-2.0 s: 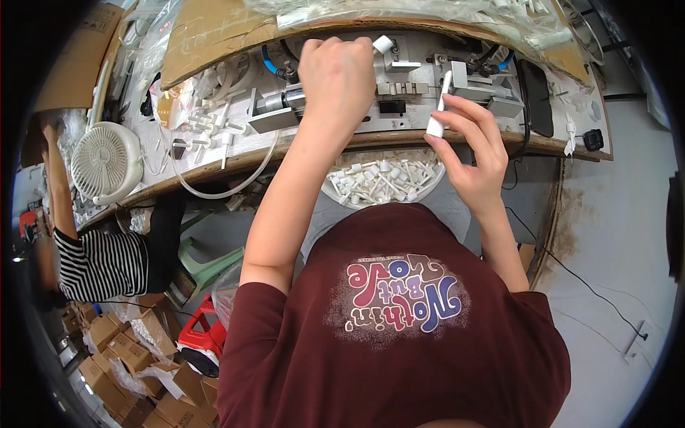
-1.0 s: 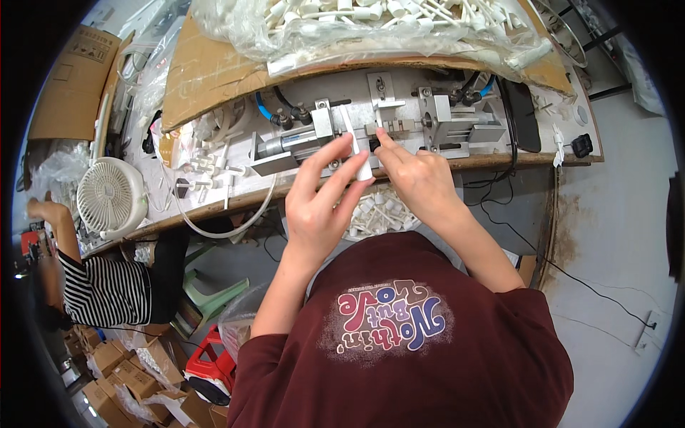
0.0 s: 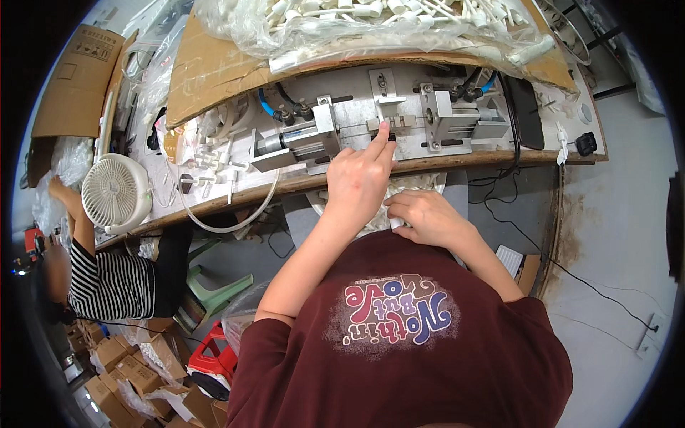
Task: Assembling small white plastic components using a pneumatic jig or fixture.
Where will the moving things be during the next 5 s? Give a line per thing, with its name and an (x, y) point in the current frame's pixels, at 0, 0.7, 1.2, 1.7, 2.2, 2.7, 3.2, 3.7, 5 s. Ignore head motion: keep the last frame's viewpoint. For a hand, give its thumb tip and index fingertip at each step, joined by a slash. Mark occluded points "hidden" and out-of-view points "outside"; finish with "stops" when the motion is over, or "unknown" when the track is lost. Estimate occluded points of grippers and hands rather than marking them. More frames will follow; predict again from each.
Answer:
white plastic applicator wand: hidden hidden hidden hidden hidden hidden hidden outside (388, 134)
left hand: (388, 163)/(390, 146) (389, 162)/(391, 146) (390, 205)/(355, 154) outside unknown
right hand: (402, 229)/(397, 216) (414, 26)/(416, 11) outside outside outside outside outside outside (421, 134)/(405, 142)

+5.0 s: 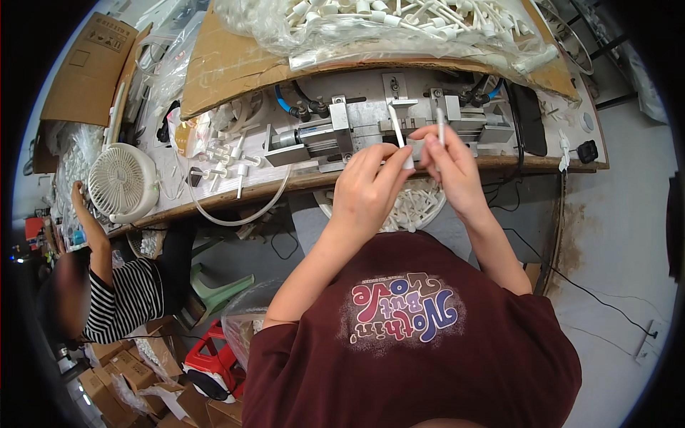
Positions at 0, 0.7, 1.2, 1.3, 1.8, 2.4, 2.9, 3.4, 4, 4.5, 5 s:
white plastic applicator wand: (399, 134) (391, 120) (394, 130) hidden hidden hidden hidden hidden hidden hidden hidden
white plastic applicator wand: (441, 131) (446, 146) (427, 145) (410, 138) (391, 120) (392, 118) hidden hidden hidden hidden hidden
white plastic applicator wand: hidden hidden hidden hidden hidden hidden (408, 118) (392, 127) hidden hidden hidden
white plastic applicator wand: hidden hidden hidden hidden hidden hidden (434, 171) (453, 137) (458, 159) (418, 137) (373, 160)
white plastic applicator wand: hidden hidden hidden hidden hidden outside (442, 162) (477, 138) (479, 132) (485, 116) (446, 118)
left hand: (407, 171)/(409, 148) (398, 165)/(398, 148) (412, 181)/(416, 154) (403, 175)/(406, 152) (394, 166)/(397, 151) (398, 165)/(398, 149) (415, 150)/(407, 121) (398, 170)/(400, 153) (441, 178)/(442, 156) (422, 170)/(420, 156) (380, 191)/(378, 180)
right hand: (430, 135)/(414, 143) (447, 143)/(431, 142) (427, 140)/(416, 139) (430, 113)/(423, 106) (442, 30)/(415, 9) outside (421, 148)/(416, 113) (447, 139)/(447, 131) (468, 136)/(460, 137) (467, 113)/(455, 106) (464, 113)/(440, 104)

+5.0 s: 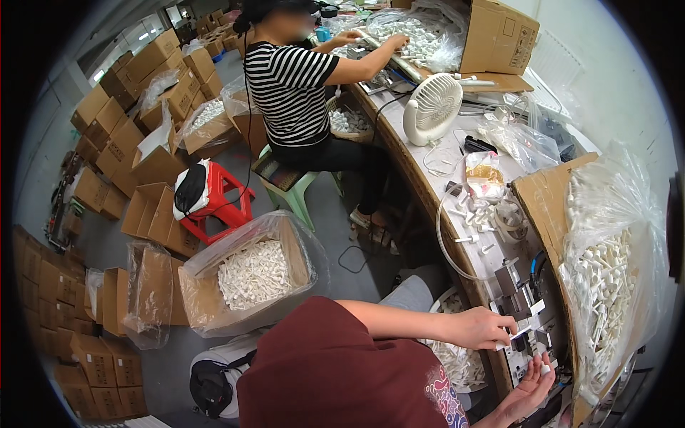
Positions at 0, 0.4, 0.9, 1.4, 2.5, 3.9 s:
white plastic applicator wand: (515, 337) (523, 345) (534, 339) (537, 335) (533, 339) (524, 332)
white plastic applicator wand: (545, 365) (548, 361) (544, 349) (544, 347) (537, 349) (522, 347)
left hand: (494, 349)/(503, 345) (502, 355)/(510, 352) (511, 354)/(521, 348) (517, 353)/(529, 343) (509, 359)/(525, 349) (503, 342)/(519, 337)
right hand: (553, 372)/(550, 358) (539, 368)/(552, 362) (529, 360)/(541, 354) (526, 359)/(538, 354) (519, 362)/(531, 356) (506, 361)/(517, 356)

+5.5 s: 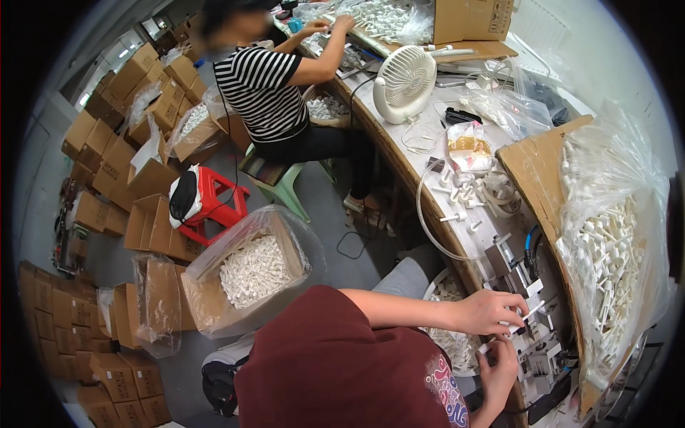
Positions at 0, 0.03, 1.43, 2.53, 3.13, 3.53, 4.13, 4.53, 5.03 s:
white plastic applicator wand: (527, 317) (526, 317) (531, 320) (483, 348) hidden hidden hidden hidden hidden
white plastic applicator wand: hidden hidden hidden (612, 299) (613, 318) (537, 328) (523, 345) (522, 331) (532, 316)
white plastic applicator wand: hidden hidden hidden hidden hidden hidden (519, 349) (511, 309) (513, 302)
white plastic applicator wand: hidden hidden hidden hidden hidden (520, 336) (504, 331) (493, 304) (497, 305)
left hand: (506, 333)/(518, 326) (506, 333)/(518, 326) (503, 333)/(513, 332) (461, 354)/(473, 353) (502, 362)/(519, 343) (535, 317)/(536, 335) (510, 331)/(506, 343) (507, 308)/(510, 310) (509, 302)/(512, 311)
right hand: (483, 356)/(496, 347) (479, 358)/(492, 347) (603, 287)/(610, 278) (605, 295)/(611, 290) (609, 310)/(619, 303) (510, 350)/(533, 330) (503, 351)/(518, 342) (506, 344)/(516, 337) (505, 340)/(512, 335)

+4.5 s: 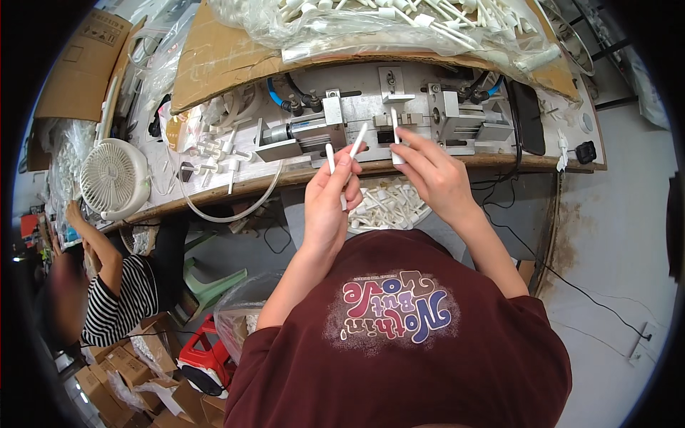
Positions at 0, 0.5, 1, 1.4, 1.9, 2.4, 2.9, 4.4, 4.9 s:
white plastic applicator wand: (396, 137) (387, 113) (392, 132) hidden hidden hidden hidden hidden hidden
white plastic applicator wand: (355, 147) (339, 148) (360, 162) (398, 139) (387, 112) (388, 113) (398, 200) hidden hidden
white plastic applicator wand: (334, 171) (331, 174) (344, 163) (344, 160) (360, 142) (374, 137) (388, 116) hidden hidden
bunch of white plastic applicator wands: hidden hidden hidden hidden hidden hidden hidden (425, 20) outside
left hand: (345, 157)/(359, 145) (334, 156)/(352, 152) (355, 158)/(378, 159) (360, 155)/(366, 141) (368, 173)/(357, 131) (379, 171)/(378, 145) (391, 161)/(394, 144) (394, 230)/(397, 184) (391, 218)/(403, 184)
right hand: (404, 165)/(400, 149) (400, 160)/(398, 150) (381, 199)/(379, 176) (404, 170)/(405, 153) (400, 160)/(403, 156) (399, 161)/(401, 154) (409, 219)/(408, 205) (438, 34)/(433, 12) (436, 3)/outside

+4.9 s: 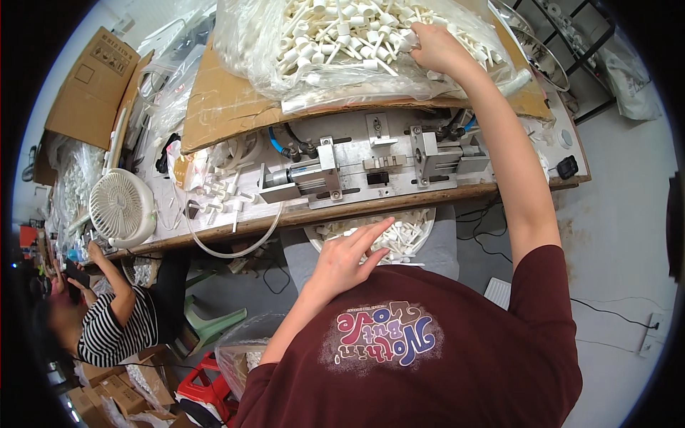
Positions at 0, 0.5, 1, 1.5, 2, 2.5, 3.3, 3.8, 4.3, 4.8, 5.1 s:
white plastic applicator wand: hidden hidden hidden hidden (415, 67) (378, 177) (376, 157) (376, 157) (378, 176) hidden hidden
white plastic applicator wand: hidden hidden hidden hidden hidden (401, 211) (421, 208) (422, 204) (404, 215) (378, 182) (377, 164)
bunch of white plastic applicator wands: (410, 41) (407, 42) (397, 57) (413, 47) (447, 84) (412, 219) (440, 209) (442, 208) (424, 218) (435, 207) (432, 210)
left hand: (383, 252)/(392, 220) (377, 248)/(386, 222) (381, 249)/(391, 224) (383, 250)/(393, 222) (367, 218)/(368, 190) (382, 206)/(371, 174) (382, 199)/(383, 183) (383, 200)/(383, 183) (410, 238)/(408, 203) (384, 211)/(381, 191) (383, 200)/(386, 185)
right hand: (416, 47)/(420, 38) (419, 60)/(424, 50) (411, 64)/(405, 55) (409, 51)/(404, 37) (415, 83)/(411, 58) (392, 205)/(378, 179) (416, 201)/(417, 182) (417, 195)/(417, 177) (410, 211)/(410, 186) (418, 189)/(419, 173) (415, 194)/(426, 182)

